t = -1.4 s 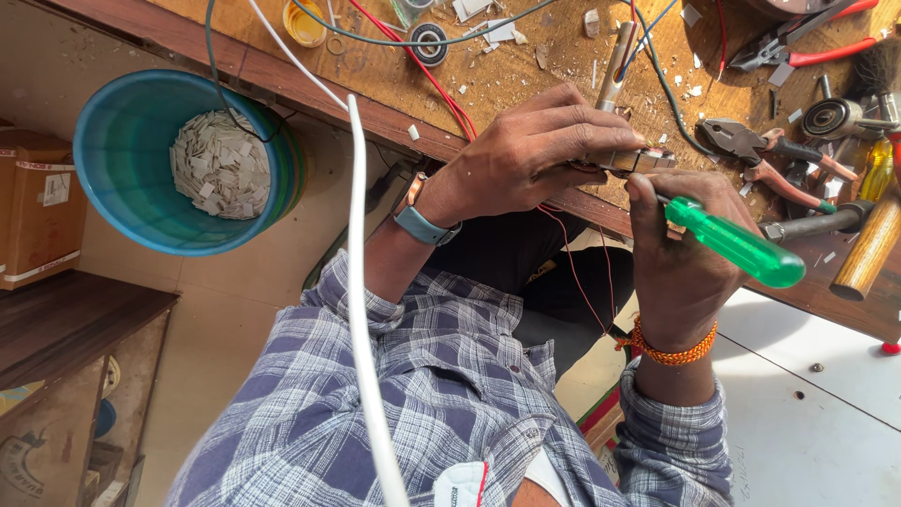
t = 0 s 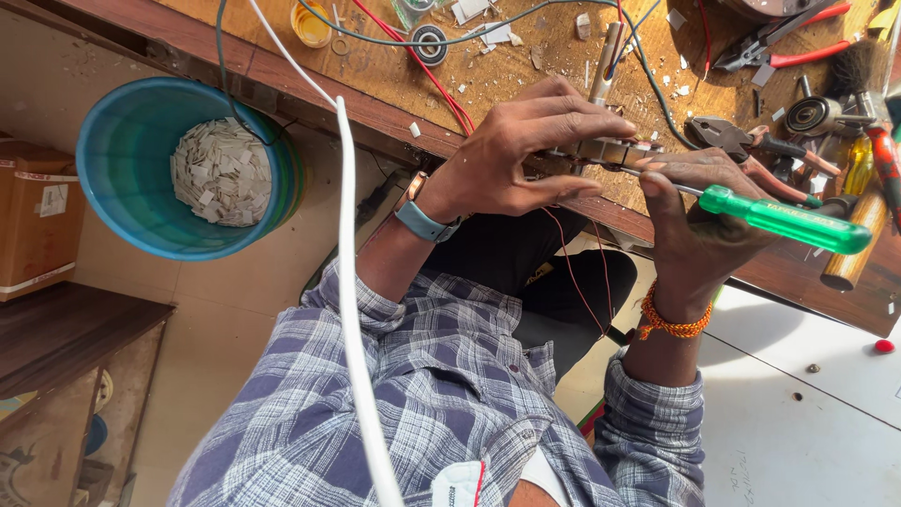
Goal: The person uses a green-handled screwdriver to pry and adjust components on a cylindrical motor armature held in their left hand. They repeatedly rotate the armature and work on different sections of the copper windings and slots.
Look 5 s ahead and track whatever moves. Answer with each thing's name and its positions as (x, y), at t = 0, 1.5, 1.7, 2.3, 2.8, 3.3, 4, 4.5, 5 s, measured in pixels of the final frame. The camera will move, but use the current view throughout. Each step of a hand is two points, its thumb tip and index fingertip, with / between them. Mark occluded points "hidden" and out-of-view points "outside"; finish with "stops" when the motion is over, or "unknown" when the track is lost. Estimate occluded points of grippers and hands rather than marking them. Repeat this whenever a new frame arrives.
green-handled screwdriver: (746, 210) (738, 222) (732, 225) (722, 222) (724, 222) (725, 222) (717, 223) (734, 211) (727, 218)
left hand: (594, 193)/(623, 126) (590, 177)/(627, 136) stops
right hand: (646, 161)/(660, 173) (640, 176)/(655, 176) (633, 173)/(648, 178) (629, 180)/(647, 170) (626, 185)/(647, 171) (625, 185)/(648, 171) (623, 180)/(643, 173) (636, 174)/(651, 167) (622, 179)/(641, 172)

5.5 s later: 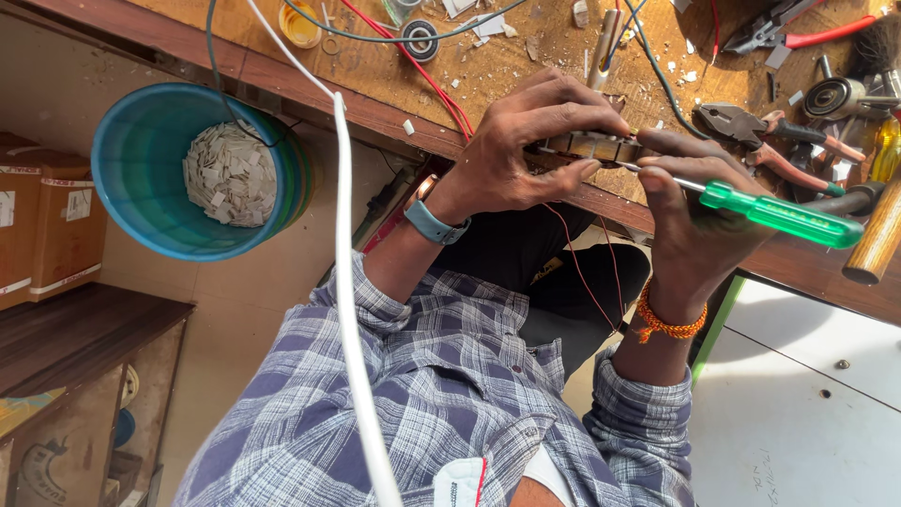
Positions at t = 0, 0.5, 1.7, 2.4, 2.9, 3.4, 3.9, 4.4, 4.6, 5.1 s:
green-handled screwdriver: (742, 204) (730, 194) (710, 224) (731, 234) (774, 217) (777, 352) (659, 497) (794, 472) (783, 455) (748, 342)
motor armature with copper windings: (587, 145) (591, 145) (594, 141) (589, 148) (589, 124) (602, 134) (606, 128) (637, 136) (633, 144) (611, 147)
left hand: (591, 164)/(616, 124) (606, 182)/(628, 118) (615, 170)/(636, 116) (606, 179)/(627, 126) (589, 154)/(609, 93) (584, 129)/(625, 87) (613, 182)/(646, 80) (616, 167)/(656, 82) (612, 171)/(659, 83) (573, 188)/(644, 130)
right hand: (636, 155)/(651, 154) (618, 156)/(640, 159) (618, 165)/(640, 157) (648, 183)/(659, 173) (702, 201)/(766, 166) (749, 358)/(741, 337) (652, 457)/(701, 477) outside/(812, 478) (777, 492)/(759, 426) (728, 330)/(716, 312)

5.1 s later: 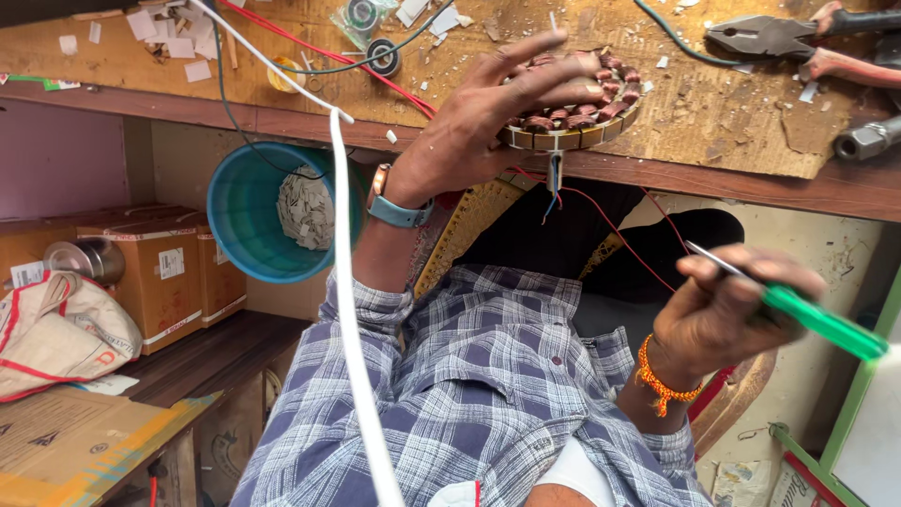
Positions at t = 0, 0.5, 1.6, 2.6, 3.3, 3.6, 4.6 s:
green-handled screwdriver: (791, 304) (740, 177) (706, 135) (632, 203) (655, 187) (659, 191) (684, 145)
motor armature with copper windings: (569, 104) (563, 93) (558, 85) (559, 88) stops
left hand: (550, 158)/(586, 79) (565, 170)/(572, 94) (564, 143)/(566, 86) (562, 152)/(570, 96) (562, 152)/(576, 94) (562, 152)/(575, 98) (559, 151)/(577, 104)
right hand: (753, 293)/(752, 271) (671, 146)/(703, 141) (626, 111)/(662, 124) (588, 138)/(624, 153) (597, 129)/(634, 142) (601, 124)/(628, 144) (601, 99)/(625, 120)

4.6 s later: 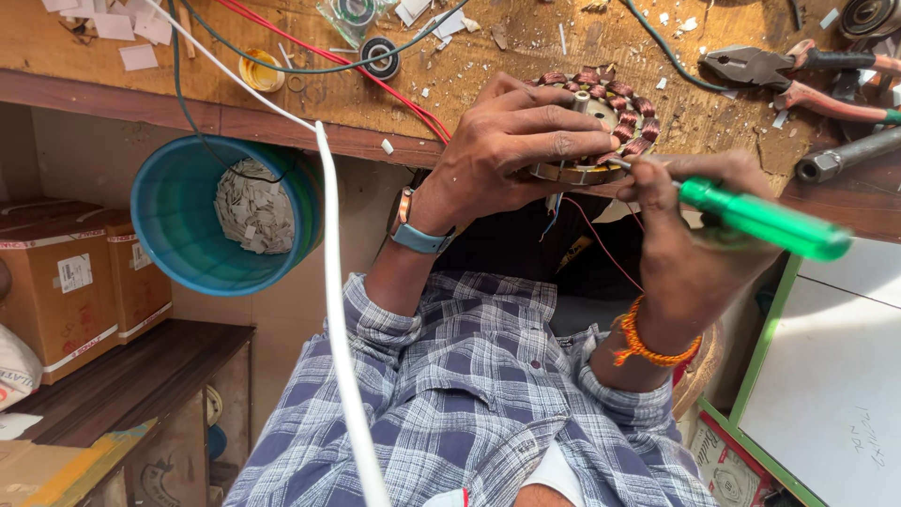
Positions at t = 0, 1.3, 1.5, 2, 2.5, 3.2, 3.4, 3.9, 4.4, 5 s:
green-handled screwdriver: (729, 206) (756, 226) (718, 216) (705, 227) (706, 227) (696, 243) (712, 227) (704, 230) (684, 253) (703, 235)
right hand: (644, 150)/(668, 173) (703, 211)/(705, 188) (647, 185)/(669, 178) (630, 180)/(662, 179) (631, 180)/(663, 183) (622, 176)/(657, 184) (640, 180)/(666, 184) (635, 184)/(663, 183) (614, 181)/(645, 190) (629, 182)/(651, 176)

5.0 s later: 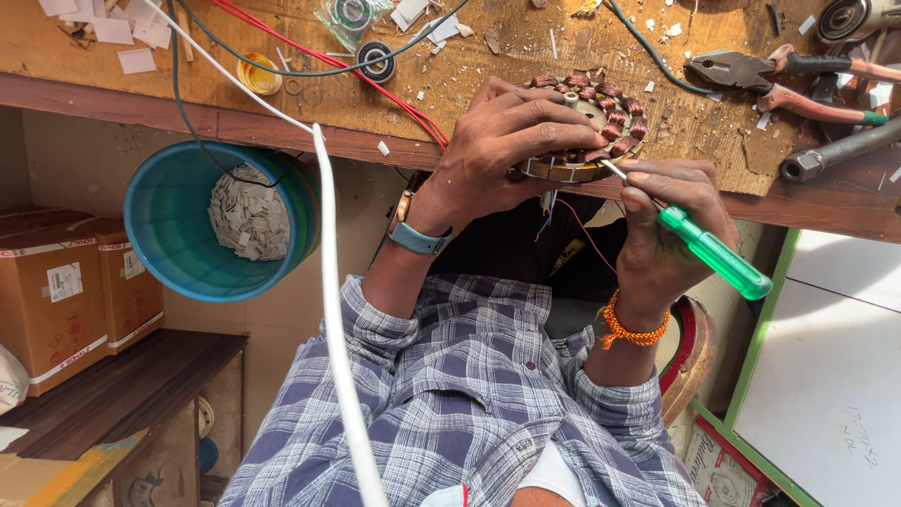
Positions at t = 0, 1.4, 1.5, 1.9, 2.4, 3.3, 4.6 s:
green-handled screwdriver: (690, 232) (695, 209) (693, 210) (705, 197) (721, 180) (713, 152) (657, 86)
motor armature with copper windings: (576, 128) (569, 130) (571, 130) (573, 133) (569, 137) (519, 56) (565, 79)
left hand: (577, 183)/(595, 134) (579, 190)/(600, 148) (578, 190)/(602, 149) (580, 195)/(604, 155) (579, 195)/(603, 156) (519, 90)/(500, 8) (558, 86)/outside
right hand: (619, 182)/(640, 176) (599, 173)/(623, 162) (596, 171)/(621, 161) (604, 170)/(626, 165) (605, 161)/(620, 164) (671, 180)/(665, 189) (497, 179)/(510, 131)

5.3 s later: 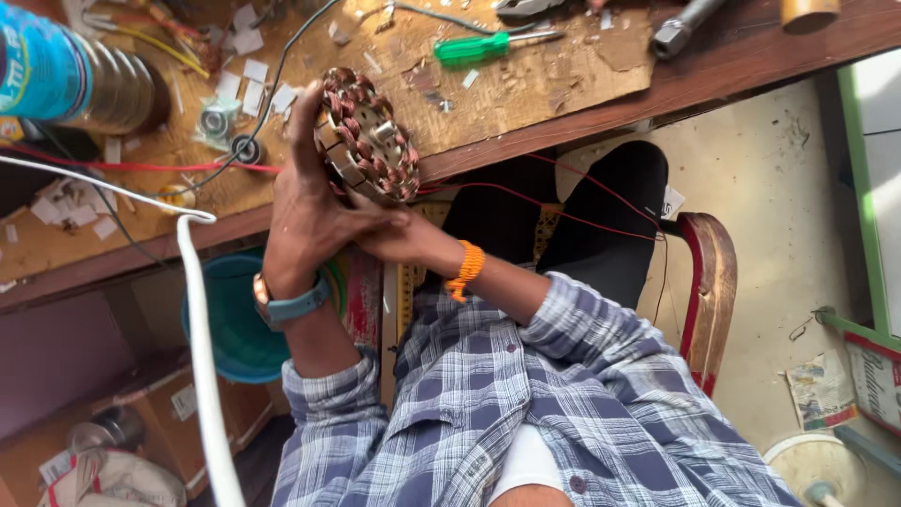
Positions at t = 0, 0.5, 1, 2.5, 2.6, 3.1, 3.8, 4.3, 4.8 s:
motor armature with copper windings: (366, 141) (197, 185) (349, 235) (257, 327) (280, 327) (311, 240) (320, 131) (358, 114) (341, 94)
left hand: (405, 224)/(309, 92) (287, 241)/(201, 173) (380, 265)/(297, 207) (292, 356)/(249, 300) (286, 355)/(247, 302) (277, 254)/(228, 222) (368, 193)/(239, 112) (420, 193)/(328, 54) (406, 162)/(261, 31)
right hand: (345, 238)/(332, 211) (691, 196)/(678, 184) (858, 34)/(804, 45) (341, 211)/(328, 201) (309, 206)/(299, 191) (553, 21)/(548, 11) (720, 22)/(709, 16) outside unknown

